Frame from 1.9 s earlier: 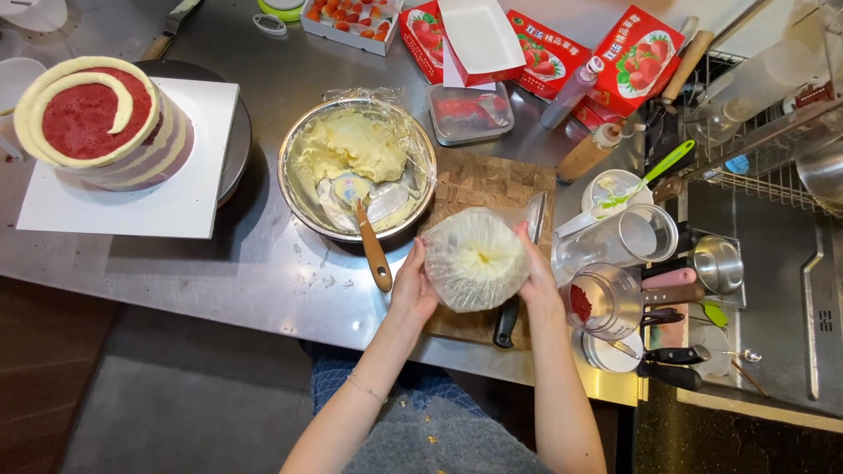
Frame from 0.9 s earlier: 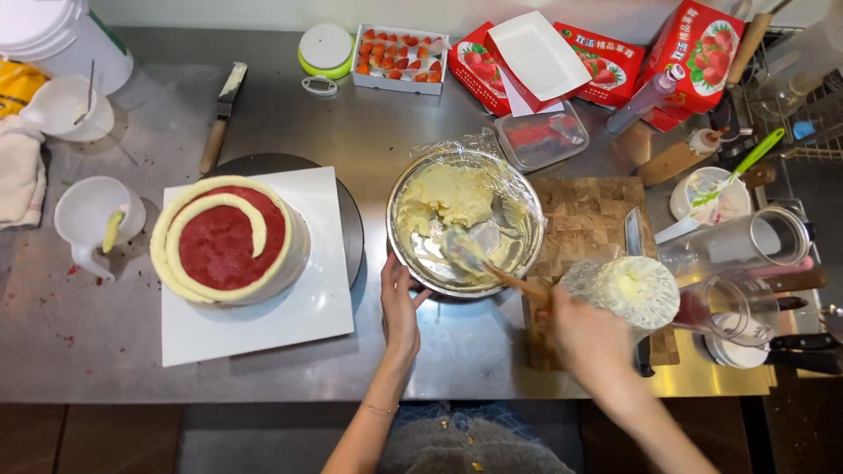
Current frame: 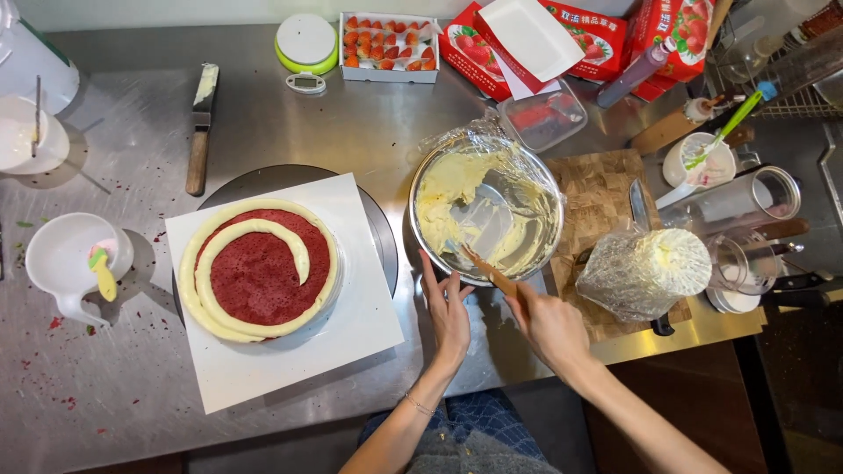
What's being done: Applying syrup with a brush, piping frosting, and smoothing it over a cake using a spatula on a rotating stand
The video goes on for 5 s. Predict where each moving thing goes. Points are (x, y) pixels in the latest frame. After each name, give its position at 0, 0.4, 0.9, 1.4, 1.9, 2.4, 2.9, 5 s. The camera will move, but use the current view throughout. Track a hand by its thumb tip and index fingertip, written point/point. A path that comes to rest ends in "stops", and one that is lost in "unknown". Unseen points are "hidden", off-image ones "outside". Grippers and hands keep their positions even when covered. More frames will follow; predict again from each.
clear piping bag of frosting: (645, 273) (645, 273) (645, 273) (630, 273) (626, 254) (655, 280) (706, 260) (349, 285)
silicone spatula with wooden handle: (490, 271) (490, 284) (720, 307) (736, 301) (606, 285) (567, 301) stops
left hand: (453, 274)/(423, 255) (440, 282)/(425, 261) (544, 299)/(551, 293) (553, 267)/(553, 262) (536, 279)/(561, 270) (535, 286)/(566, 271) (606, 250)/(621, 234) outside
right hand: (509, 305)/(517, 294) (505, 319)/(507, 309) (721, 363)/(725, 350) (783, 338)/(790, 328) (636, 314)/(635, 300) (691, 287)/(639, 293) (751, 217)/(696, 216) (269, 293)/(211, 351)

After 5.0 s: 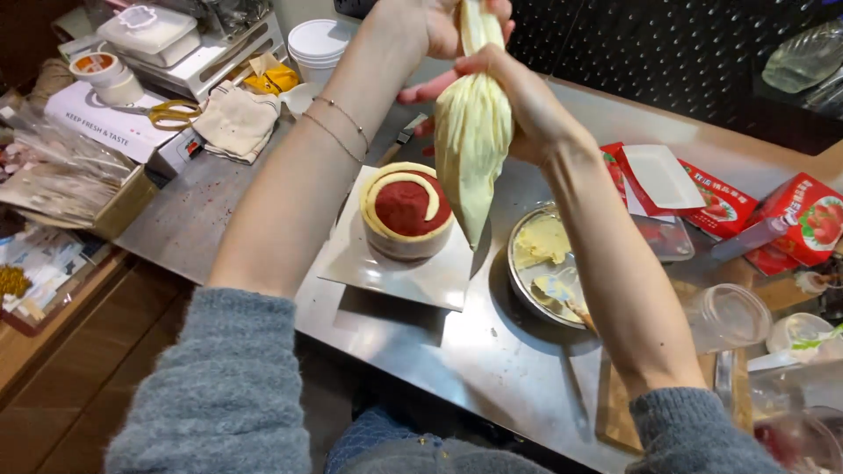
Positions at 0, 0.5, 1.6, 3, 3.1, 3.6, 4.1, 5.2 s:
clear piping bag of frosting: (473, 132) (455, 112) (473, 182) (507, 179) (506, 167) (441, 132) (510, 177) (502, 192)
left hand: (493, 1)/outside (461, 141)/(442, 88) (276, 239)/(289, 237) (281, 252)/(291, 248) (280, 253)/(289, 249) (271, 255)/(279, 250) (267, 262)/(279, 260) (281, 351)/(316, 347)
right hand: (462, 68)/(416, 101) (433, 107)/(432, 84) (462, 145)/(457, 186) (500, 150)/(497, 158) (498, 142)/(497, 130) (436, 112)/(436, 102) (502, 136)/(530, 134) (481, 165)/(504, 159)

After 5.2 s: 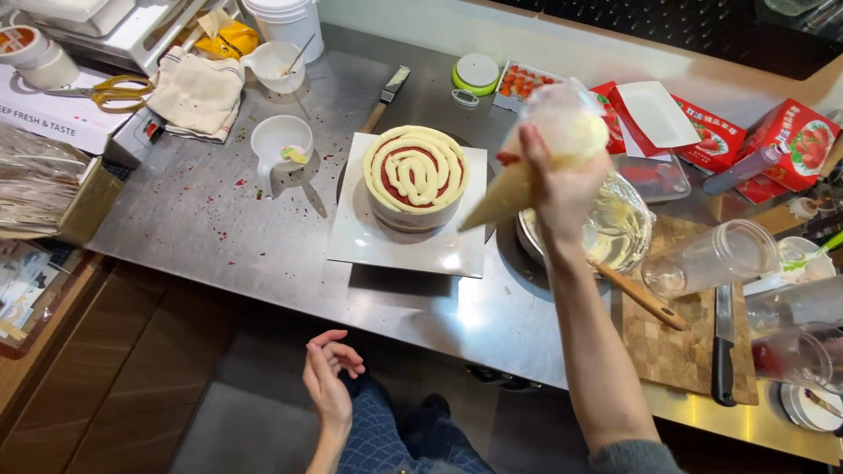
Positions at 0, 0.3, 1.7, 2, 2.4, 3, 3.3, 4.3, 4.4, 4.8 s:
clear piping bag of frosting: (540, 158) (445, 133) (526, 316) (520, 286) (509, 278) stops
metal offset spatula: (386, 97) (386, 97) (386, 97) (386, 97) (386, 97) (386, 97) (383, 103) (468, 174) (474, 170) (485, 210)
left hand: (310, 345)/(343, 335) (215, 331)/(248, 318) (362, 313)/(373, 304) (490, 327)/(521, 326) (644, 354)/(646, 311) (329, 78)/(328, 74) (385, 125)/(380, 122) (332, 212)/(335, 206) (316, 202)/(302, 193) (332, 214)/(334, 221)
right hand: (523, 132)/(537, 121) (420, 128)/(441, 143) (503, 300)/(508, 301) (516, 264)/(506, 267) (576, 312)/(549, 290) (583, 220)/(526, 223) (560, 264)/(523, 251) (478, 201)/(483, 179) (484, 189)/(485, 171) (505, 236)/(506, 210)

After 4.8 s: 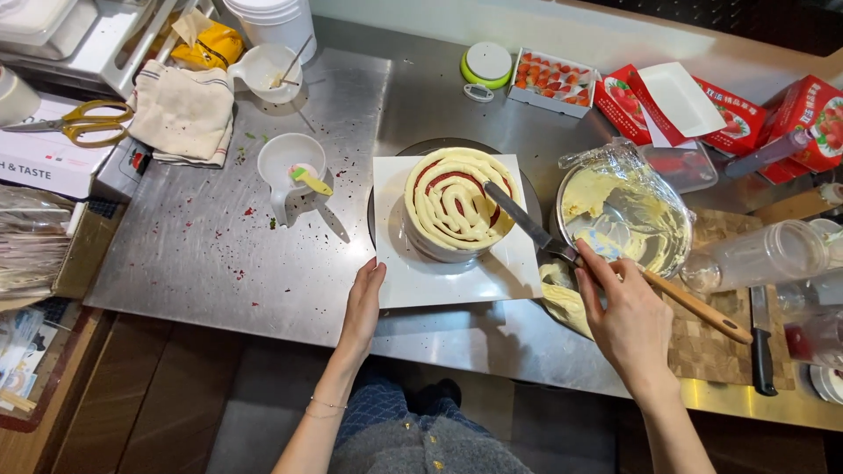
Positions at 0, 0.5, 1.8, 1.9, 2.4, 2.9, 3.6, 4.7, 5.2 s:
metal offset spatula: (551, 244) (535, 208) (523, 196) (524, 195) (503, 205) (492, 208) (511, 186) (503, 180) (506, 190)
red velvet cake on white square board: (457, 204) (463, 203) (457, 199) (460, 200) (459, 201) (459, 196) (459, 192) (463, 188) (469, 189)
left hand: (380, 262)/(373, 260) (419, 291)/(399, 279) (326, 254)/(352, 243) (329, 257)/(356, 244) (342, 279)/(369, 264) (306, 248)/(339, 233) (335, 252)/(382, 246) (327, 263)/(364, 254) (332, 253)/(366, 249)
right hand: (578, 273)/(576, 244) (547, 231)/(550, 208) (543, 218)/(538, 190) (541, 217)/(539, 192) (517, 221)/(513, 199) (514, 221)/(501, 199) (531, 203)/(527, 184) (522, 194)/(521, 178) (528, 200)/(519, 185)

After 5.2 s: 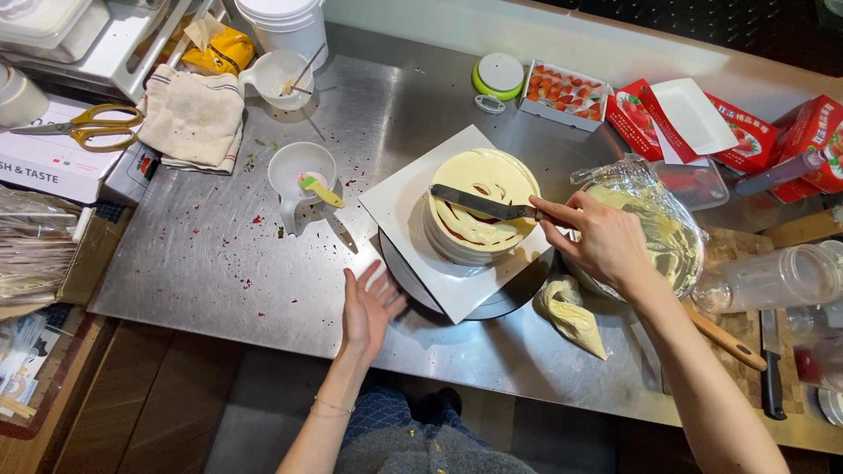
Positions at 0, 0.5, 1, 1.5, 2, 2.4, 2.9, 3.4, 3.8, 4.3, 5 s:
metal offset spatula: (520, 211) (554, 209) (530, 213) (577, 227) (549, 234) (555, 217) (545, 245) (529, 205) (553, 234) (534, 196) (515, 205)
red velvet cake on white square board: (481, 207) (484, 209) (487, 214) (488, 219) (483, 221) (481, 224) (477, 224) (471, 219) (468, 214) (470, 208) (474, 205)
left hand: (341, 268)/(374, 263) (340, 274)/(376, 260) (327, 276)/(367, 264) (354, 286)/(384, 281) (346, 284)/(375, 275) (336, 275)/(365, 261) (328, 277)/(364, 263) (347, 302)/(382, 294) (328, 285)/(364, 268) (347, 288)/(377, 275) (329, 277)/(362, 267)
right hand: (543, 222)/(534, 206) (583, 220)/(574, 196) (551, 225)/(543, 206) (614, 239)/(606, 219) (576, 248)/(568, 229) (577, 235)/(573, 215) (575, 257)/(566, 239) (548, 217)/(543, 200) (580, 242)/(573, 226) (555, 211)/(552, 194) (537, 215)/(529, 198)

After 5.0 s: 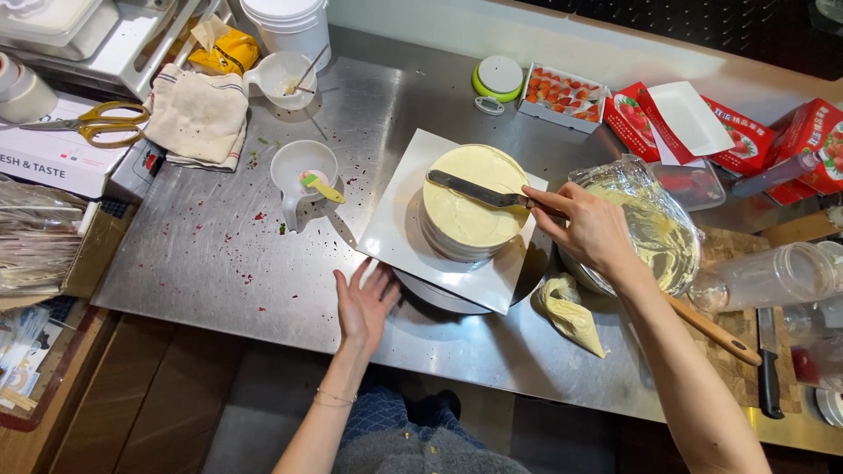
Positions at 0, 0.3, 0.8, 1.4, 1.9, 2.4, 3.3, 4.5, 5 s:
metal offset spatula: (514, 200) (514, 200) (522, 201) (525, 206) (520, 217) (527, 237) (592, 273) (490, 263) (518, 273)
red velvet cake on white square board: (474, 201) (477, 201) (483, 205) (485, 214) (481, 219) (475, 219) (473, 220) (483, 210) (480, 202)
left hand: (330, 270)/(364, 262) (345, 271)/(385, 269) (348, 284)/(391, 277) (363, 283)/(395, 284) (350, 286)/(383, 281) (320, 266)/(359, 250) (354, 249)/(341, 226) (403, 315)/(407, 275) (438, 340)/(437, 324)
right hand: (535, 209)/(527, 193) (537, 208)/(531, 195) (545, 207)/(537, 191) (550, 212)/(540, 196) (546, 223)/(536, 207) (556, 242)/(543, 224) (606, 310)/(588, 287) (497, 312)/(503, 282) (526, 322)/(533, 291)

